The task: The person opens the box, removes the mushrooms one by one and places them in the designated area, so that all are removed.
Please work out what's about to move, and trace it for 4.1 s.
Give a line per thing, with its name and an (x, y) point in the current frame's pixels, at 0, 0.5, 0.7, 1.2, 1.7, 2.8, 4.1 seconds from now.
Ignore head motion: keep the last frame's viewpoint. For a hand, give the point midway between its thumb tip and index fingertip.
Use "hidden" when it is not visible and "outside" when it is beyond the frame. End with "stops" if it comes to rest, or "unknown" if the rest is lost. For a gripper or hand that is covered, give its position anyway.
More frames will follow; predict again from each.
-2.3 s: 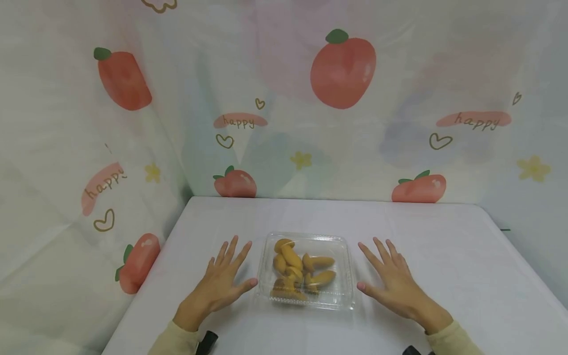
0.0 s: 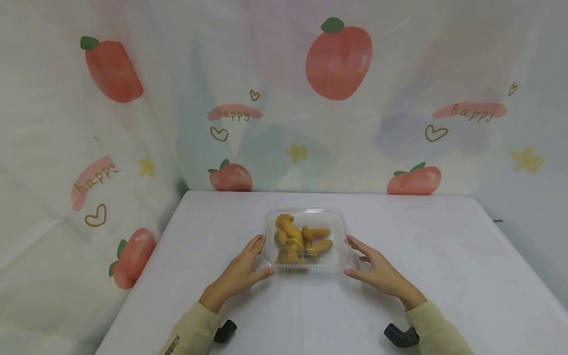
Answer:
yellow mushroom with brownish cap: (292, 257) (294, 251) (294, 251) (295, 250) stops
left hand: (280, 251) (281, 244) (281, 244) (281, 242) stops

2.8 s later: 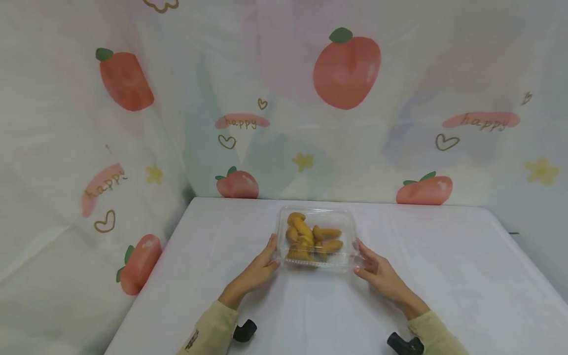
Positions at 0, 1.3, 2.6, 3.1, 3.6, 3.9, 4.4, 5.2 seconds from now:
clear plastic clamshell box: (317, 239) (316, 239) (317, 238) (317, 239) (319, 244) (320, 253) (320, 265) (320, 267)
yellow mushroom with brownish cap: (328, 248) (329, 248) (328, 246) (330, 248) (329, 254) (330, 263) (329, 279) (331, 281)
yellow mushroom with brownish cap: (302, 254) (301, 255) (301, 255) (302, 256) (303, 261) (303, 270) (300, 286) (301, 290)
left hand: (287, 247) (288, 247) (289, 248) (289, 249) (288, 250) (287, 255) (283, 260) (279, 249)
right hand: (363, 253) (362, 254) (363, 251) (369, 250) (370, 251) (373, 258) (377, 264) (380, 247)

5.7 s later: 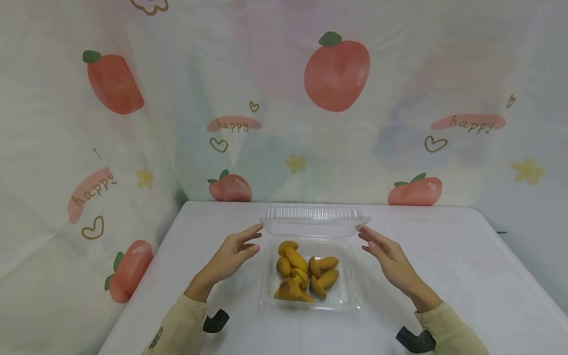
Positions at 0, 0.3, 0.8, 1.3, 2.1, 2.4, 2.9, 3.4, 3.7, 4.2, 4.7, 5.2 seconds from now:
left hand: (273, 235) (275, 227) (280, 215) (280, 216) (280, 221) stops
right hand: (371, 234) (366, 227) (361, 218) (358, 218) (357, 224) (356, 224) (356, 224) (355, 225) (356, 226) (356, 228) (365, 231) (367, 230)

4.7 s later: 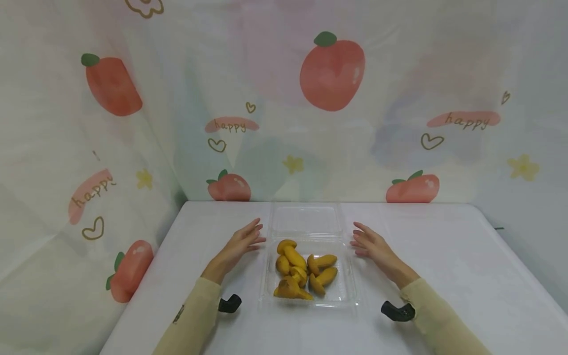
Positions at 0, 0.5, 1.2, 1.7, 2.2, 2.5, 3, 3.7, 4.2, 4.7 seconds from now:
left hand: (269, 224) (265, 228) (280, 250) (279, 259) stops
right hand: (363, 228) (365, 228) (348, 235) (341, 243) (341, 244) (337, 253) (334, 261) (333, 274) stops

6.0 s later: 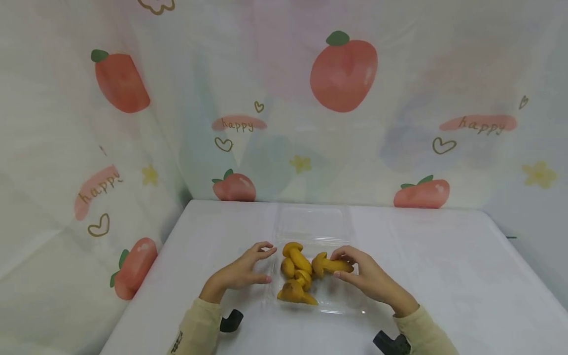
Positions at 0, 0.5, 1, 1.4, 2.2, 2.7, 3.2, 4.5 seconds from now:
yellow mushroom with brownish cap: (329, 265) (342, 252) (351, 241) (358, 238) (374, 236) (379, 236) (384, 246) (376, 256)
right hand: (341, 265) (351, 253) (362, 235) (368, 227) (386, 223) (387, 229) (391, 240) (384, 251)

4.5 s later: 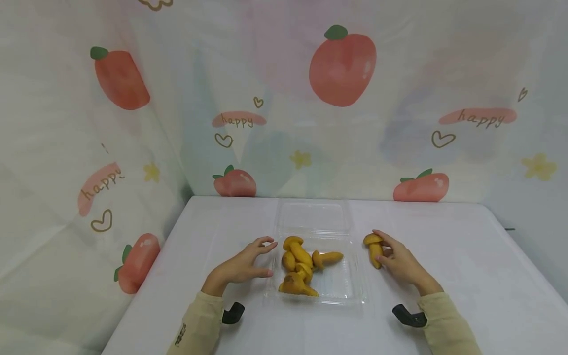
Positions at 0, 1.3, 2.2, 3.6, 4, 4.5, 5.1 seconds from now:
right hand: (383, 245) (389, 235) (359, 237) (311, 278) (307, 282) (305, 285) (310, 277)

